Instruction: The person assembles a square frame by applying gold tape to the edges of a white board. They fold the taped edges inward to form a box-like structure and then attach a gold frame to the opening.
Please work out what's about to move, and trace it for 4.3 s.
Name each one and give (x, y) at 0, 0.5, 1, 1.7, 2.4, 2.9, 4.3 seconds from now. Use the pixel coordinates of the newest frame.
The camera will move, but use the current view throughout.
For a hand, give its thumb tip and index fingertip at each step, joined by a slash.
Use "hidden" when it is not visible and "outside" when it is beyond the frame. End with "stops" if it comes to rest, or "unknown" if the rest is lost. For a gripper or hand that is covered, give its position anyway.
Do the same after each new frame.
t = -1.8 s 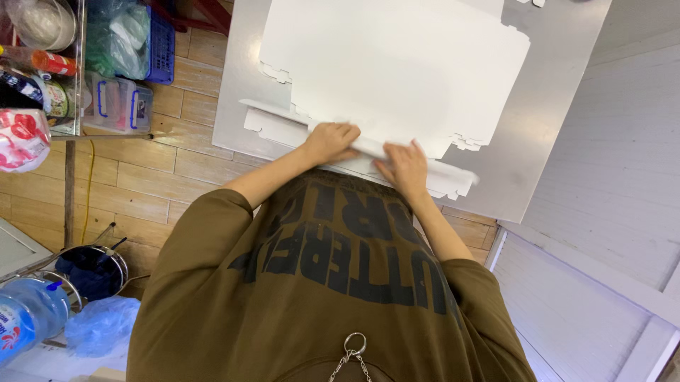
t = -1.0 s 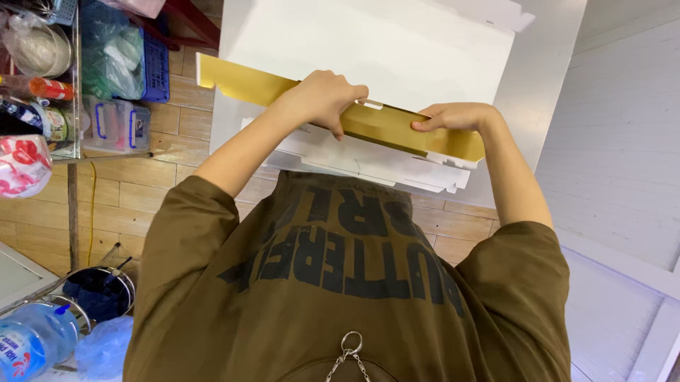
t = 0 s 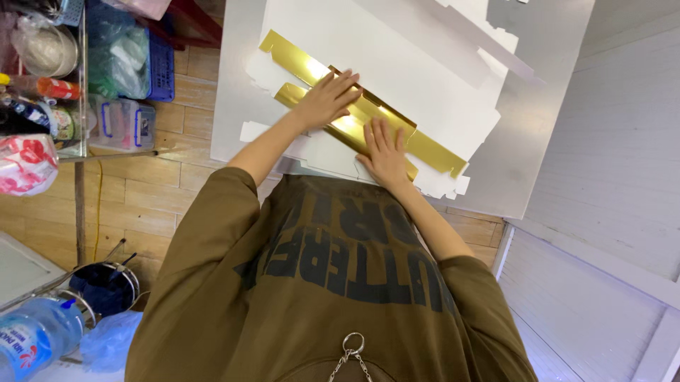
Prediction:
white and gold cardboard box blank: (389, 76) (376, 72) (376, 67) (360, 60) (401, 20) (386, 44) (385, 61)
left hand: (348, 118)/(361, 89) (345, 119)/(352, 91) (347, 132)/(353, 106) (334, 120)/(343, 95) (350, 104)/(353, 73) (336, 109)/(348, 86) (341, 126)/(346, 117)
right hand: (355, 158)/(365, 126) (363, 142)/(367, 116) (348, 143)/(363, 112) (370, 131)/(374, 104) (390, 111)/(405, 76) (378, 126)/(386, 97) (387, 133)/(382, 119)

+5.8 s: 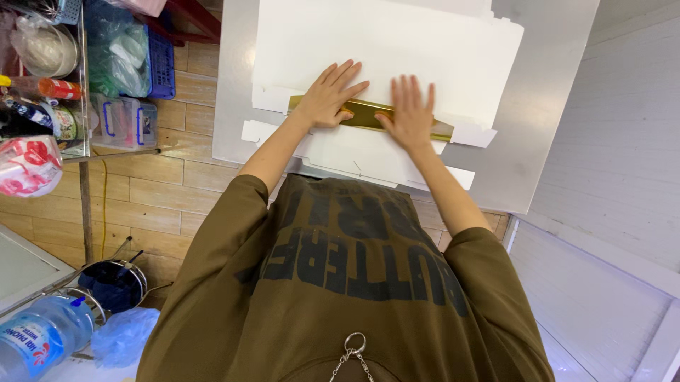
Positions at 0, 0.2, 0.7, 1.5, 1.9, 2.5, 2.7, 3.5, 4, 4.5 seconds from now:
white and gold cardboard box blank: (382, 62) (380, 61) (380, 58) (381, 64) (380, 72) (380, 70) (381, 68) (373, 74) (377, 64) (443, 67)
left hand: (354, 117)/(364, 81) (362, 106)/(359, 73) (368, 115)/(358, 73) (358, 140)/(363, 125) (364, 148)/(365, 129) (366, 140)/(363, 134) (365, 144)/(365, 133) (342, 140)/(339, 131) (368, 123)/(365, 117) (367, 105)/(367, 85)
right hand: (374, 113)/(396, 77) (372, 114)/(386, 83) (366, 124)/(386, 83) (374, 147)/(372, 127) (369, 152)/(376, 122) (364, 153)/(372, 127) (366, 150)/(371, 128) (390, 157)/(399, 133) (394, 138)/(386, 144) (464, 135)/(463, 121)

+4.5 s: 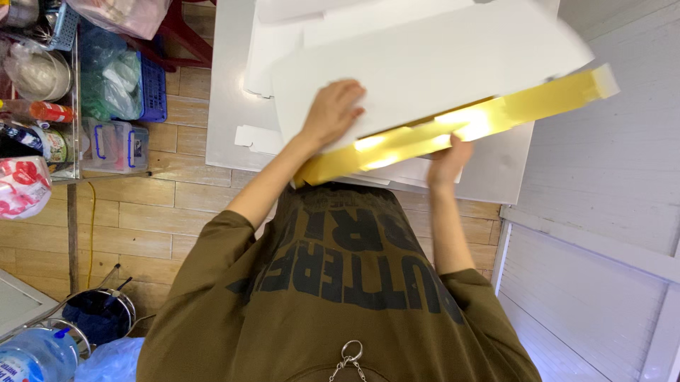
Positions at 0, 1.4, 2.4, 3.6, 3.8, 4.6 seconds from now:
white and gold cardboard box blank: (430, 72) (391, 67) (393, 58) (395, 46) (391, 46) (388, 51)
left hand: (362, 111)/(361, 92) (318, 173)/(332, 115) (332, 83)/(324, 94) (358, 100)/(358, 73) (361, 116)/(355, 77) (368, 134)/(366, 88)
right hand: (455, 134)/(453, 121) (424, 184)/(432, 135) (436, 101)/(451, 89) (408, 115)/(415, 92) (391, 134)/(413, 95) (377, 136)/(391, 102)

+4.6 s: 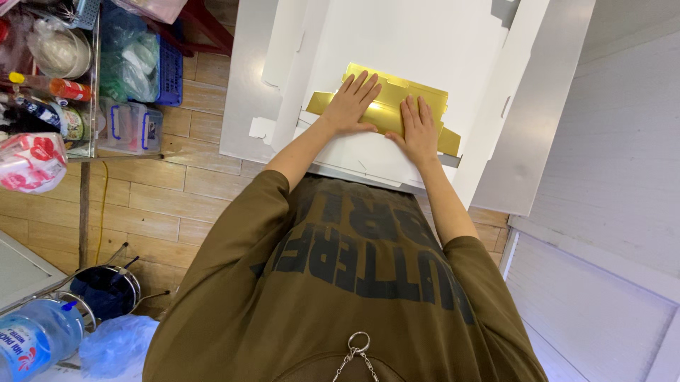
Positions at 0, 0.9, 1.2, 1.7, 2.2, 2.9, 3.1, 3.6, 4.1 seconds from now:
white and gold cardboard box blank: (409, 48) (407, 53) (408, 50) (407, 60) (405, 62) (405, 65) stops
left hand: (377, 132)/(380, 83) (366, 123)/(385, 87) (369, 122)/(382, 98) (384, 128)/(387, 100) (382, 133)/(382, 116) (366, 163)/(375, 141) (372, 158)/(379, 136) (367, 133)/(375, 128) (367, 131)/(369, 120)
right hand: (385, 136)/(405, 102) (394, 135)/(409, 94) (398, 129)/(408, 103) (391, 130)/(405, 97) (391, 136)/(399, 110) (377, 167)/(385, 144) (382, 161)/(392, 137) (401, 166)/(422, 126) (411, 140)/(407, 128)

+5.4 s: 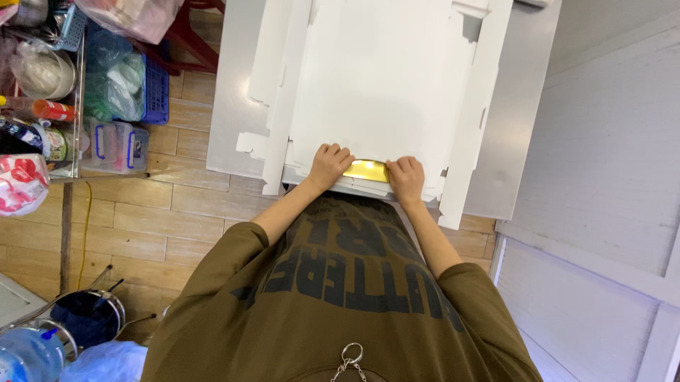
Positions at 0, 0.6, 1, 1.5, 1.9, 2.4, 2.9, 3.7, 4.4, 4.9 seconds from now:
white and gold cardboard box blank: (385, 83) (378, 74) (376, 69) (382, 69) (380, 73) (450, 68) (467, 1) (381, 80) (380, 88) (390, 89)
left hand: (347, 159)/(350, 157) (342, 177)/(349, 160) (349, 172)/(349, 157) (356, 155)/(350, 142) (364, 156)/(366, 150) (407, 115)/(397, 101) outside (314, 150)/(338, 115) (330, 145)/(335, 137) (349, 130)/(362, 93)
right hand: (388, 163)/(390, 165) (379, 185)/(387, 161) (382, 177)/(384, 151) (375, 164)/(385, 145) (375, 159)/(380, 150) (475, 105)/(491, 95) outside (384, 176)/(383, 170) (411, 166)/(415, 150) (408, 127)/(425, 109)

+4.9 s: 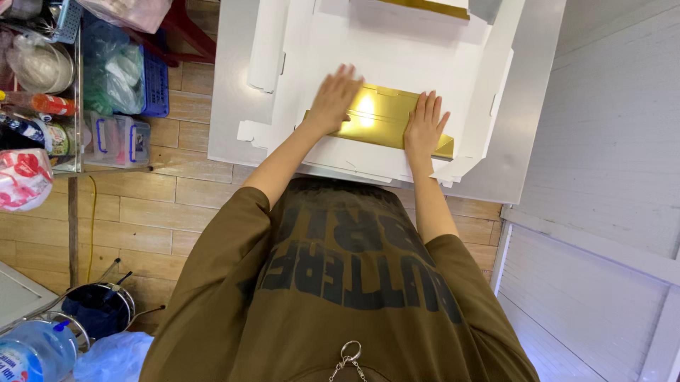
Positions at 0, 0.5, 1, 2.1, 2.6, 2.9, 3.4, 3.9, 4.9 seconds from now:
left hand: (350, 118)/(362, 78) (351, 145)/(363, 96) (357, 140)/(360, 116) (353, 162)/(353, 140) (354, 162)/(358, 149) (356, 159)/(366, 140) (352, 166)/(361, 142) (351, 162)/(353, 141) (363, 136)/(357, 124)
right hand: (412, 112)/(428, 92) (379, 161)/(394, 115) (392, 144)/(400, 121) (384, 168)/(394, 135) (383, 170)/(394, 147) (380, 169)/(392, 145) (383, 172)/(391, 150) (393, 166)/(403, 147) (401, 137)/(415, 128)

